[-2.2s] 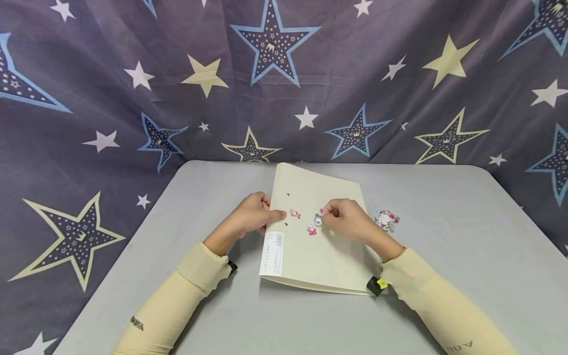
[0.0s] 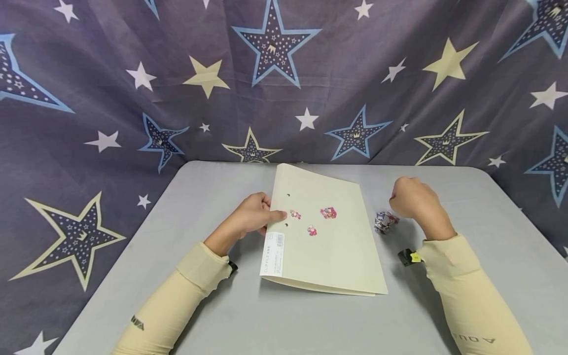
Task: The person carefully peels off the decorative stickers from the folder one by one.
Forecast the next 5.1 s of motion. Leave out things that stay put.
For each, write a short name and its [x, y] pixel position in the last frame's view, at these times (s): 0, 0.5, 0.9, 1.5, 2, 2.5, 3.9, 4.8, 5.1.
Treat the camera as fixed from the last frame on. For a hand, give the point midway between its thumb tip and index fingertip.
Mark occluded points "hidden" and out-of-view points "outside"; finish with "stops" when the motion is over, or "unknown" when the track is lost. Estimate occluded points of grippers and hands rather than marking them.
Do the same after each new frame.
right hand: [393, 202] [362, 198] [341, 201] [318, 216] [312, 226] [309, 229] [308, 228] [309, 224] [312, 222]

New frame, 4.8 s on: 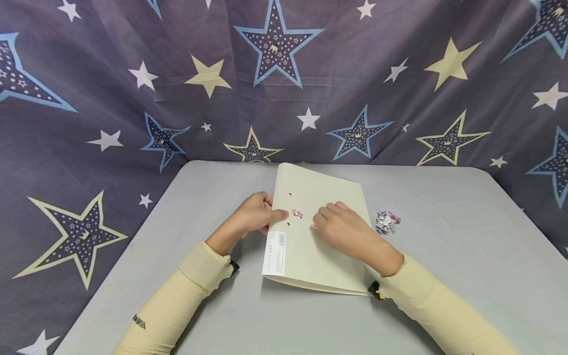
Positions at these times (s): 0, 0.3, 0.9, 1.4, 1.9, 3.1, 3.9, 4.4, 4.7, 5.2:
small pink cartoon sticker: [312, 228] [314, 224] [335, 204] [360, 198] [384, 191] hidden hidden hidden hidden hidden
right hand: [311, 224] [313, 222] [336, 204] [360, 193] [384, 191] [395, 193] [357, 199] [340, 208] [335, 211] [333, 213]

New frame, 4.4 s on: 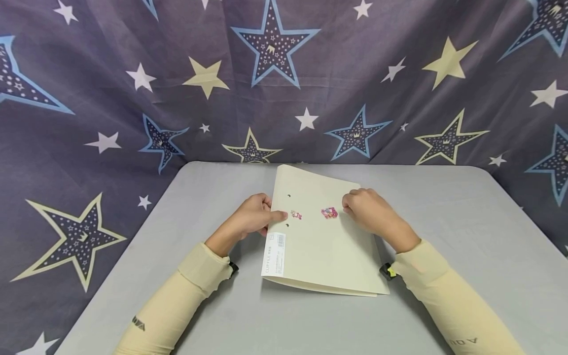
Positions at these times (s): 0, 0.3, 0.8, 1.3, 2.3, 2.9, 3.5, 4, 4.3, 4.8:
larger pink cartoon sticker: [329, 213] [329, 213] [329, 213] [328, 213] [330, 210] [362, 200] [373, 206] stops
right hand: [339, 208] [334, 211] [332, 213] [331, 214] [334, 203] [368, 195] [388, 200] [377, 201] [358, 205] [328, 203]

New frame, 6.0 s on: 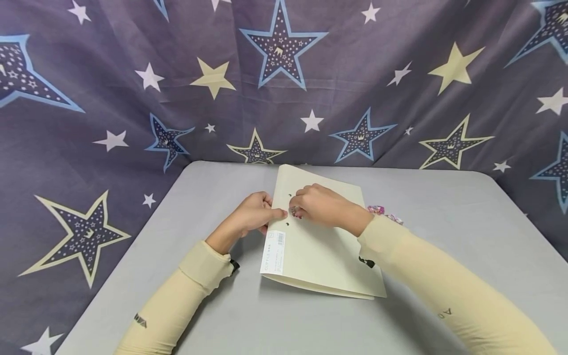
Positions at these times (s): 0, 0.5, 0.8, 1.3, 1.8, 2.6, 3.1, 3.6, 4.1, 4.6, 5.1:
small pink and white cartoon sticker: [296, 213] [296, 215] [297, 216] [294, 215] [298, 217] [357, 215] [384, 221] [386, 222] [386, 222] hidden hidden
left hand: [273, 211] [273, 211] [273, 212] [274, 212] [274, 212] [274, 211] [274, 213] [274, 213] [273, 213] [272, 219] [268, 223]
right hand: [287, 211] [288, 212] [288, 212] [291, 212] [299, 212] [351, 210] [379, 211] [386, 213] [383, 210] [364, 205] [353, 209]

